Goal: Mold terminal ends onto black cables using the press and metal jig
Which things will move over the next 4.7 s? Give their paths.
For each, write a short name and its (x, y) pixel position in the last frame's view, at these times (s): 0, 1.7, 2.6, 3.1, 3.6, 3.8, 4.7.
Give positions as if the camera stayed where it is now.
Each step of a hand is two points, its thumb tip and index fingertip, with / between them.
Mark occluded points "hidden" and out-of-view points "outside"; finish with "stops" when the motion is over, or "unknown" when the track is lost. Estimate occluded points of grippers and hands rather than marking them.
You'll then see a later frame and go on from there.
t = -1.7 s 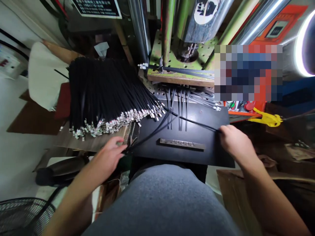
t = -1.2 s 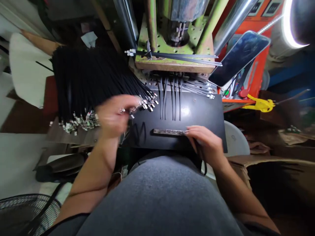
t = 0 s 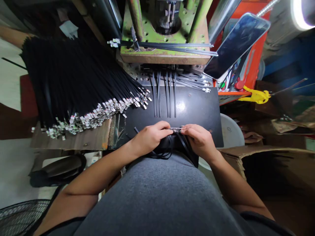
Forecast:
bunch of black cables: (165, 95) (165, 95) (165, 95) (165, 95) (165, 95) (165, 95) (162, 88)
bunch of metal-tipped black cables: (161, 149) (161, 147) (163, 137) stops
bunch of metal-tipped black cables: (187, 147) (189, 145) (180, 137) stops
left hand: (167, 135)/(175, 135) (159, 132)/(164, 132) unknown

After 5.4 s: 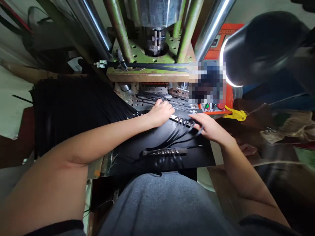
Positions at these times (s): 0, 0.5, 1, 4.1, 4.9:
slotted metal jig bar: (181, 121) (172, 154) stops
bunch of black cables: (170, 136) (179, 111) hidden hidden hidden
bunch of metal-tipped black cables: (158, 161) (158, 161) (160, 162) (153, 128) (153, 128)
bunch of metal-tipped black cables: (174, 161) (174, 161) (177, 162) (163, 122) (163, 122)
left hand: (169, 113)/(170, 115) (172, 126)/(174, 116) (171, 143)/(170, 138) (126, 180)/(129, 183) (116, 139)/(122, 132)
right hand: (196, 125)/(190, 118) (187, 110)/(180, 103) (198, 137)/(198, 138) (191, 177)/(187, 179) (153, 135)/(152, 131)

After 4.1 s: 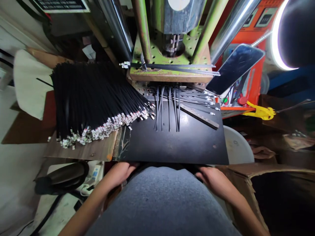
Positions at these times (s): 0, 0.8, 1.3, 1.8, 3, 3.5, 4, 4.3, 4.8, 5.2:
slotted metal jig bar: (199, 116) (199, 116) (199, 116) (199, 116) (199, 116) (199, 116) (199, 116) (199, 116) (181, 144) (183, 144)
small bundle of black cables: hidden (119, 126) (80, 158) hidden hidden (170, 156) (178, 161) (175, 166) (174, 162) (174, 165)
handful of black cables: hidden hidden (145, 105) (187, 120) (194, 131) (199, 128) (243, 172) (197, 172) (199, 167) (196, 166)
left hand: (134, 166)/(137, 169) (127, 125)/(132, 119) (78, 179)/(87, 168) unknown
right hand: (199, 171)/(194, 172) (163, 126)/(162, 121) (150, 108)/(153, 108) (213, 133)/(212, 133) (216, 144)/(214, 142) (231, 137)/(227, 136) (236, 158)/(219, 154) (194, 155)/(183, 155) (190, 151)/(188, 149) (187, 150)/(186, 151)

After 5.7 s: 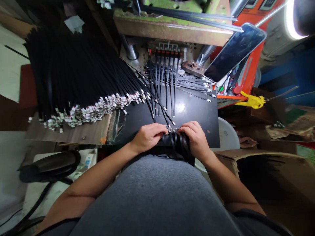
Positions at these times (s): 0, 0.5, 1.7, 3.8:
slotted metal jig bar: (165, 52) (165, 52) (165, 52) (172, 72)
slotted metal jig bar: (173, 130) (180, 129) (176, 129) (163, 55)
bunch of metal-tipped black cables: (171, 84) (171, 84) (171, 84) (173, 94)
small bundle of black cables: (168, 143) (171, 147) (169, 142) (159, 92)
handful of black cables: (185, 144) (197, 148) (189, 145) (172, 92)
left hand: (162, 132)/(167, 133) (175, 133)/(178, 129) (157, 133)/(163, 125) (159, 69)/(163, 70)
right hand: (181, 132)/(179, 133) (190, 134)/(188, 132) (192, 134)/(187, 132) (193, 80)/(190, 71)

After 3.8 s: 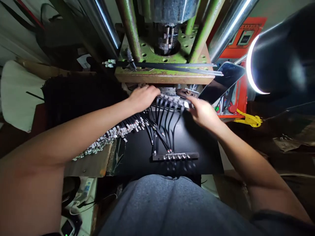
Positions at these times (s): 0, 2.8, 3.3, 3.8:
slotted metal jig bar: (170, 100) hidden (177, 161) (177, 161)
left hand: (158, 100)/(161, 99) (152, 119)/(162, 109) unknown
right hand: (190, 108)/(186, 99) (182, 122)/(172, 115) unknown

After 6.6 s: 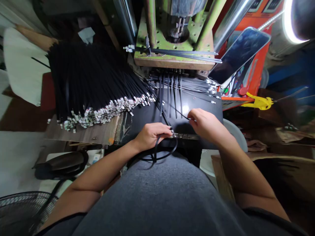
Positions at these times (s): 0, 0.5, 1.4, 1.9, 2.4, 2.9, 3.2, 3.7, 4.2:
looped black cables: (162, 155) (166, 157) (168, 160) (168, 160) (168, 160) (168, 160) (168, 160) (168, 160) (169, 162)
single black cable: (177, 111) (207, 161) (198, 152) (192, 151) (190, 150) stops
single black cable: hidden (178, 110) (176, 111) (166, 122) (126, 129) (149, 140) (156, 143) (161, 146) (162, 150)
single black cable: hidden hidden hidden hidden (155, 93) (155, 93) (161, 101) (202, 107) (204, 158)
left hand: (170, 135)/(173, 136) (171, 136)/(174, 138) (150, 103)/(150, 105) (137, 131)/(144, 130) (94, 120)/(103, 111) unknown
right hand: (192, 119)/(187, 118) (214, 135)/(211, 132) (190, 139)/(188, 142) (191, 138)/(186, 141) (179, 113)/(179, 109) (177, 111)/(175, 107) (162, 101)/(166, 97) (236, 121)/(232, 120) (197, 141)/(193, 143)

